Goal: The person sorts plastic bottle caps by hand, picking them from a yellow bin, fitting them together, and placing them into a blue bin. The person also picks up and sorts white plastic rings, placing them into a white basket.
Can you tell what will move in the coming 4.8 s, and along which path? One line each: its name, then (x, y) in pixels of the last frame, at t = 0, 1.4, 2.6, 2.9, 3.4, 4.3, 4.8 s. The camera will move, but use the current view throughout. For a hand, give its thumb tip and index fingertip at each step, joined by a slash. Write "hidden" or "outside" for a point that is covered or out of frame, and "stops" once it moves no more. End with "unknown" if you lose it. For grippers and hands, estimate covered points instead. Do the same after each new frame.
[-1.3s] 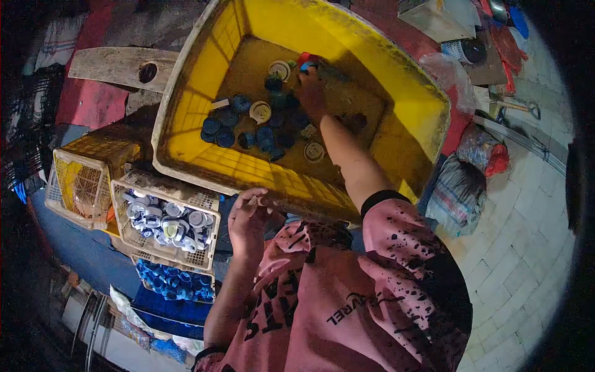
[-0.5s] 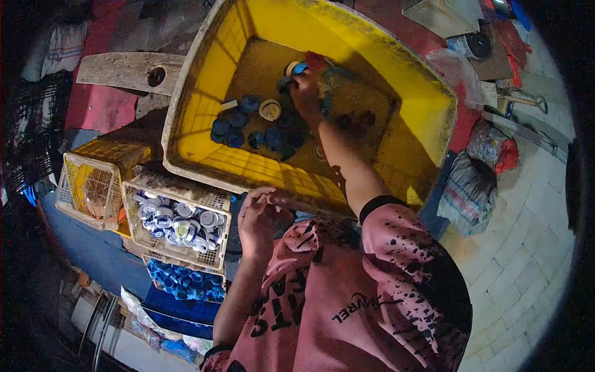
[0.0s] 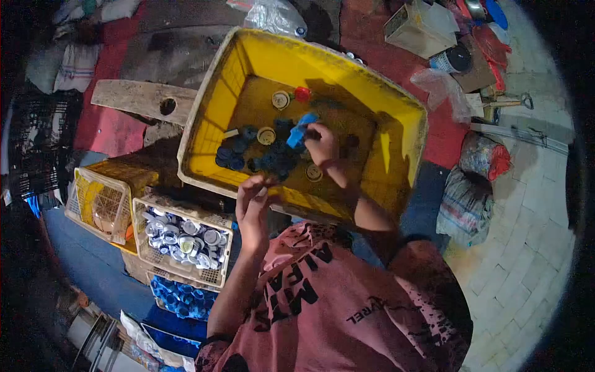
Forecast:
bunch of blue bottle caps: (300, 131) (191, 291) (227, 370) (209, 369) (185, 362) hidden hidden
left hand: (260, 192)/(259, 177) (174, 306)/(172, 271) outside/(222, 371) outside/(203, 370) (184, 367)/(178, 359) (202, 361)/(203, 357) (214, 350)/(218, 349)
right hand: (304, 140)/(304, 129) (183, 278)/(169, 260) (222, 371)/(213, 363) (204, 369)/(198, 360) (176, 361)/(178, 356) (212, 355)/(212, 350) (252, 345)/(251, 339)

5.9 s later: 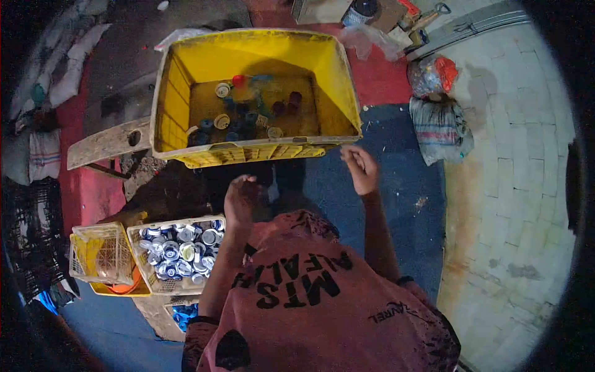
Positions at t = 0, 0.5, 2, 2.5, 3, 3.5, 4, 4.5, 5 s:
white plastic ring cap: (275, 133) (275, 133) (235, 174) (244, 177) (247, 176) (227, 157) (245, 174) (245, 181) (249, 195)
white plastic ring cap: (221, 121) (221, 121) (218, 119) (218, 109) (219, 96) (220, 80) (209, 104) (199, 115) (191, 125)
white plastic ring cap: (223, 90) (223, 90) (223, 90) (223, 90) (214, 104) (223, 83) (212, 108) (203, 119) (195, 129)
left hand: (238, 183)/(246, 178) (219, 132)/(229, 120) (190, 126)/(196, 119) (193, 125)/(198, 117) (191, 124)/(197, 118) (175, 120)/(184, 109) (188, 119)/(201, 108) (175, 132)/(187, 114) (167, 146)/(176, 126)
right hand: (347, 154)/(345, 147) (275, 112)/(275, 108) (220, 118)/(218, 115) (214, 98)/(213, 93) (214, 96)/(212, 92) (221, 74)/(221, 70) (215, 121)/(195, 101) (205, 87)/(202, 83) (192, 137)/(182, 127)

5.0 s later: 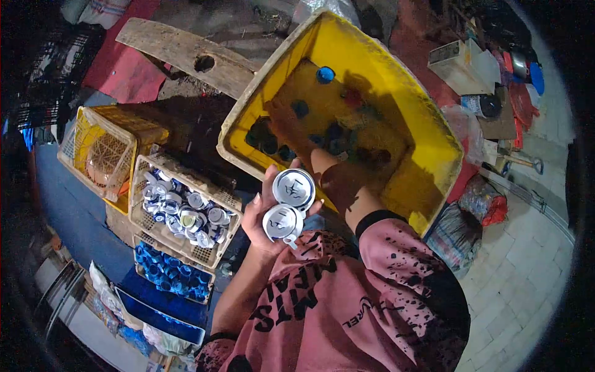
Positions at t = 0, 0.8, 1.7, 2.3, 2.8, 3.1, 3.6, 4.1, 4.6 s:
white plastic ring cap: (282, 223) (287, 226) (285, 250) (193, 297) (170, 278) hidden hidden hidden hidden
white plastic ring cap: (294, 189) (298, 193) (281, 211) (175, 285) (162, 269) hidden hidden hidden hidden
white plastic ring cap: (294, 189) (305, 193) outside outside (126, 363) hidden hidden hidden hidden
white plastic ring cap: (284, 115) (302, 118) (315, 231) (179, 289) (160, 272) hidden hidden hidden hidden
left hand: (250, 195)/(273, 162) (259, 201)/(280, 166) (255, 242)/(263, 186) (176, 295)/(172, 271) (158, 282)/(160, 270) (150, 290)/(160, 270) (178, 280)/(184, 273) (197, 258)/(204, 256) (260, 219)/(267, 211)
right hand: (268, 123)/(265, 105) (299, 122)/(305, 108) (307, 251)/(317, 229) (187, 298)/(179, 286) (163, 274)/(162, 253) (151, 268)/(160, 243) (213, 270)/(214, 263) (291, 275)/(290, 265) (370, 173)/(370, 166)

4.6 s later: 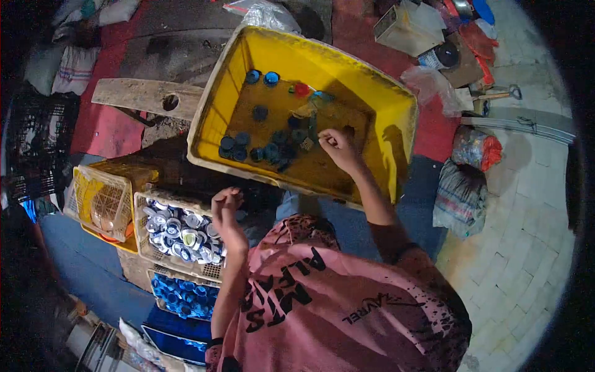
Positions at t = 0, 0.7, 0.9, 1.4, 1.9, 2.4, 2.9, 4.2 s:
bunch of blue bottle caps: (271, 78) (269, 77) (275, 82) (278, 132) (272, 151) (261, 170) (250, 178) (234, 193)
left hand: (227, 198)/(232, 191) (269, 167)/(271, 155) (267, 165)/(268, 154) (266, 139)/(257, 126) (255, 152)/(255, 138) (257, 171)/(250, 160) (221, 165)/(250, 159) (203, 185)/(225, 169)
right hand: (321, 141)/(321, 136) (271, 88)/(261, 75) (275, 91)/(269, 81) (279, 147)/(279, 120) (277, 173)/(284, 139) (280, 158)/(277, 154) (259, 194)/(249, 185) (258, 126)/(271, 102)

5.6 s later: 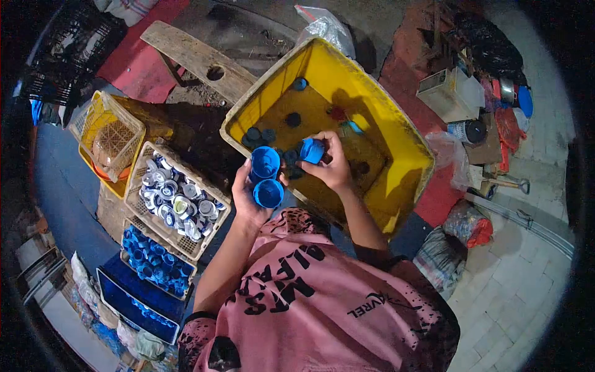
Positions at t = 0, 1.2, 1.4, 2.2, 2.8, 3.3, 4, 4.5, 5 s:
bunch of blue bottle caps: (267, 178) (236, 194) (220, 204) (176, 313) (176, 350) (150, 342) (124, 329) hidden hidden
bunch of blue bottle caps: (311, 151) (264, 153) (238, 161) (168, 312) (166, 344) (144, 339) (123, 327) hidden hidden
left hand: (246, 159)/(269, 154) (216, 176)/(241, 156) (197, 191)/(217, 169) (163, 316)/(163, 307) (170, 352)/(164, 346) (145, 347)/(142, 342) (122, 336)/(121, 324) (140, 331)/(141, 329) (153, 322)/(155, 323)
right hand: (302, 163)/(314, 139) (273, 147)/(265, 134) (249, 149)/(243, 139) (167, 314)/(162, 302) (164, 346)/(159, 339) (142, 338)/(141, 331) (119, 327)/(121, 321) (141, 330)/(140, 325) (203, 330)/(202, 327)

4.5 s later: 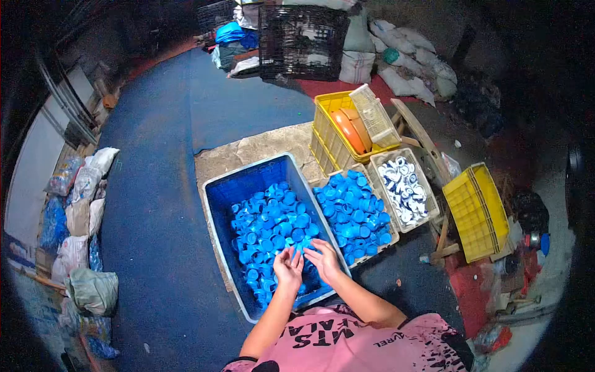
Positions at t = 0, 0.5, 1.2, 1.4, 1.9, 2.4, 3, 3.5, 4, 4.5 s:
bunch of blue bottle caps: hidden hidden hidden hidden (499, 197) (470, 212) (494, 201) (504, 196) stops
left hand: (282, 252)/(288, 250) (381, 235)/(384, 236) (460, 234)/(459, 237) (474, 222)/(473, 224) (493, 194)/(495, 193) (491, 193)/(492, 191) (501, 196)/(499, 188) (505, 201)/(504, 192) (506, 199)/(504, 192) (504, 204)/(503, 194)
right hand: (318, 244)/(315, 240) (441, 258)/(438, 256) (484, 281)/(482, 280) (495, 262)/(493, 262) (504, 222)/(503, 224) (465, 216)/(467, 215) (494, 203)/(492, 202) (505, 200)/(503, 200) (509, 197)/(507, 196) (507, 195)/(506, 196)

